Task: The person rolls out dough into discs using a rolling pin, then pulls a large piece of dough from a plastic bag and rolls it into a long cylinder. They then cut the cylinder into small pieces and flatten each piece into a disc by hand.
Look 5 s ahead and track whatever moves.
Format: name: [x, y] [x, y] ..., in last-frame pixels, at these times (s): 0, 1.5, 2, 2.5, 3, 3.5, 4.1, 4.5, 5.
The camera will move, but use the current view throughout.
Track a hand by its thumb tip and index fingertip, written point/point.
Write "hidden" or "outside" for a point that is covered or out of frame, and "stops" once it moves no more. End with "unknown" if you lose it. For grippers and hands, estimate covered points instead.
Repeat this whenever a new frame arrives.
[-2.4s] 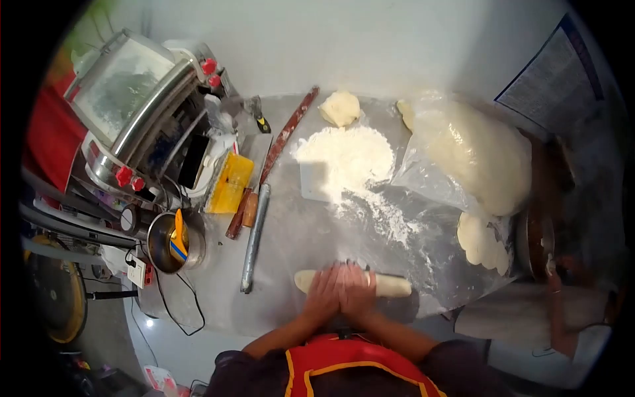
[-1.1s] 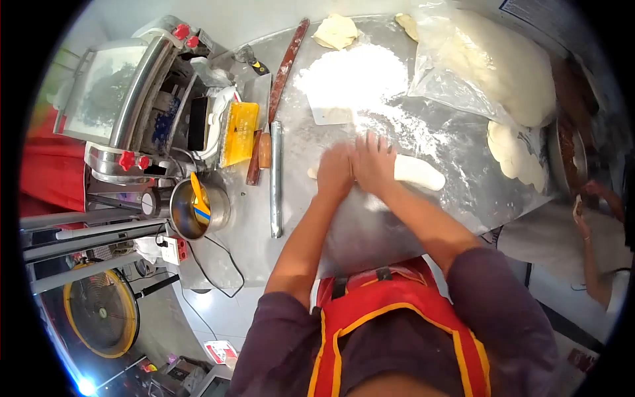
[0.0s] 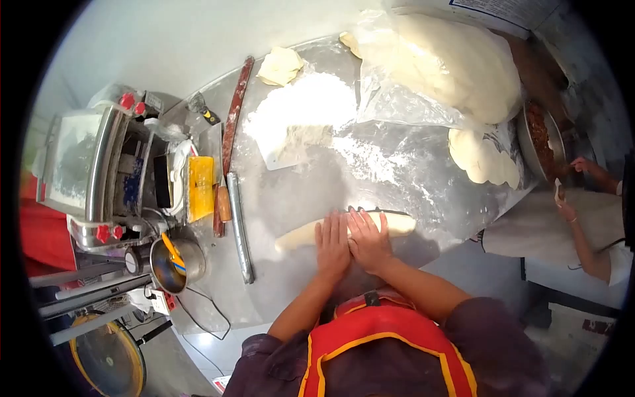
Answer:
long dough log: [346, 226] [351, 230] [351, 229] [336, 198] [345, 216] [345, 206] [343, 196] [352, 231] [351, 231]
left hand: [347, 235]/[340, 215] [353, 229]/[344, 211] [346, 250]/[337, 229] [303, 186]/[282, 170] [313, 229]/[295, 210] [350, 194]/[339, 173] [330, 179]/[311, 162] [346, 250]/[335, 229] [343, 248]/[334, 227]
right hand: [349, 240]/[349, 218] [356, 231]/[351, 210] [354, 248]/[354, 223] [314, 183]/[317, 158] [333, 213]/[331, 189] [363, 198]/[362, 174] [373, 167]/[381, 141] [353, 165]/[355, 138] [360, 203]/[344, 190]

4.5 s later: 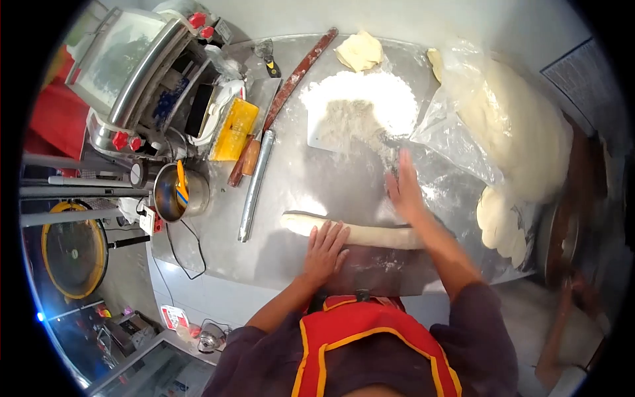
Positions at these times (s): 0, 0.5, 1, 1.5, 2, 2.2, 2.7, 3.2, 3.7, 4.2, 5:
clear plastic sheet: [463, 117] [463, 117] [463, 102] [424, 106] [446, 109] [432, 106] [431, 115] [439, 131] [450, 142] stops
wooden-handled cleaver: [261, 123] [261, 123] [261, 123] [261, 123] [261, 123] [261, 123] [262, 122] [278, 116] [438, 74] [443, 93] [446, 102]
left hand: [346, 252]/[346, 229] [344, 249]/[345, 227] [320, 228]/[316, 210] [321, 222]/[317, 205] [335, 183]/[332, 168] [295, 129]/[284, 114] [255, 174]/[240, 163] [282, 155]/[274, 159] [447, 105]/[437, 112] [461, 126]/[454, 116] [340, 186]/[337, 163]
right hand: [389, 179]/[403, 155] [378, 215]/[370, 197] [465, 106]/[489, 103] [406, 52]/[403, 53] [432, 63]/[438, 46] [417, 64]/[426, 49] [429, 118]/[433, 96] [412, 117]/[419, 101] [431, 133]/[430, 124] [464, 153]/[472, 141] [420, 216]/[427, 198]

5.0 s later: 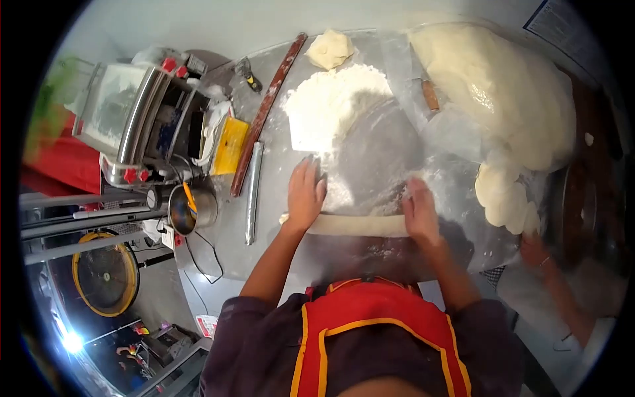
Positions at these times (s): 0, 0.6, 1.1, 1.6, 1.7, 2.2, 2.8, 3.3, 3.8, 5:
long dough log: [355, 225] [349, 224] [347, 227] [357, 226] [357, 228] [356, 228] [358, 224] [352, 205] [353, 215] [356, 219]
left hand: [322, 183]/[315, 163] [317, 225]/[312, 208] [309, 215]/[297, 195] [359, 231]/[359, 210] [352, 244]/[353, 223] [331, 250]/[320, 227] [333, 245]/[332, 223] [338, 213]/[332, 192] [404, 234]/[405, 204] [418, 224]/[409, 207]
right hand: [405, 201]/[409, 182] [348, 149]/[354, 126] [377, 218]/[372, 203] [369, 218]/[366, 205] [376, 214]/[371, 200] [378, 235]/[378, 215] [379, 239]/[379, 216] [387, 215]/[394, 191] [412, 228]/[413, 207] [410, 218]/[411, 206]

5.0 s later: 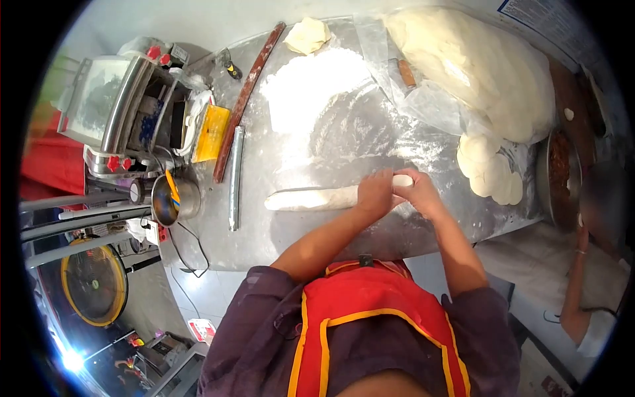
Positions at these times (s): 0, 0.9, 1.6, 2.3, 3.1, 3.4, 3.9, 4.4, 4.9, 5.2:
long dough log: [339, 198] [333, 196] [327, 195] [336, 198] [320, 197] [321, 200] [312, 196] stops
small dough piece: hidden [421, 185] [397, 125] stops
small dough piece: hidden hidden hidden [396, 190] [411, 152] stops
small dough piece: hidden hidden hidden hidden hidden [374, 188] [386, 140] [378, 131] stops
small dough piece: hidden hidden hidden hidden hidden hidden hidden hidden [368, 186] [387, 188]
left hand: [403, 195]/[392, 179] [395, 182]/[387, 180] [381, 189]/[371, 170] [382, 197]/[377, 194] [370, 198]/[362, 181] [368, 197]/[364, 189] [363, 187]/[349, 173] [357, 194]/[347, 179] [355, 197]/[351, 194] [360, 191]/[352, 183]
right hand: [394, 187]/[395, 177] [411, 181]/[409, 172] [385, 165]/[387, 149] [387, 194]/[387, 188] [362, 191]/[364, 176] [364, 195]/[367, 185] [374, 153]/[377, 138] [348, 181]/[351, 166] [355, 191]/[357, 182] [370, 188]/[370, 180]

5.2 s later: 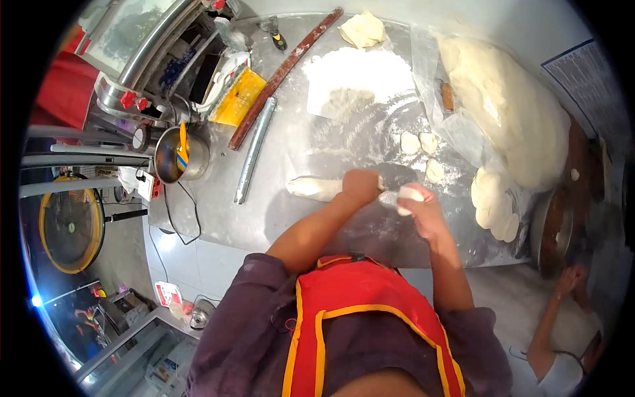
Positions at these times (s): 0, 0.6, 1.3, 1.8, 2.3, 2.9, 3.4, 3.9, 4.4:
long dough log: [333, 189] [332, 188] [334, 172] [334, 185] [334, 187] [312, 180] [323, 183] [329, 190] [317, 186]
small dough piece: [408, 199] [415, 170] stops
small dough piece: hidden hidden hidden hidden [378, 185] [393, 159] [391, 144] stops
small dough piece: hidden hidden hidden hidden hidden hidden hidden [367, 188] [392, 193]
left hand: [380, 195]/[373, 186] [372, 200]/[364, 168] [370, 198]/[363, 163] [368, 195]/[363, 174] [373, 189]/[368, 184] [359, 179]/[345, 165] [353, 191]/[344, 176] [360, 196]/[357, 189] [358, 188]/[349, 174]
right hand: [398, 196]/[399, 188] [406, 188]/[418, 167] [413, 215]/[422, 199] [382, 189]/[389, 171] [371, 189]/[374, 178] [382, 166]/[388, 154] [361, 176]/[373, 152] [360, 192]/[365, 183] [382, 198]/[384, 186]

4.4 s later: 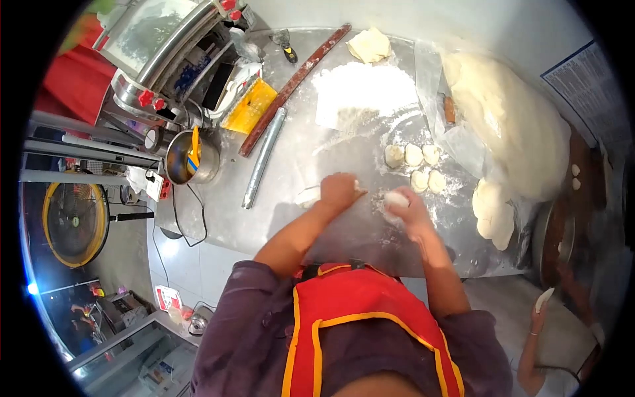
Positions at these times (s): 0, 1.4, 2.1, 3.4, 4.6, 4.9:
long dough log: [323, 194] [329, 197] [319, 177] [321, 184] [325, 201] [304, 178]
small dough piece: [395, 201] [399, 183] stops
small dough piece: hidden [358, 195] [369, 148] [369, 154] stops
small dough piece: hidden hidden hidden hidden [337, 201] [345, 155]
left hand: [363, 197]/[354, 183] [351, 204]/[350, 196] [331, 189]/[317, 169] [330, 196]/[319, 176] [326, 204]/[319, 204] [318, 185]/[311, 188]
right hand: [385, 206]/[387, 194] [351, 199]/[355, 191] [363, 158]/[372, 146] [365, 192]/[374, 177] [327, 206]/[328, 199] [333, 164]/[340, 151]

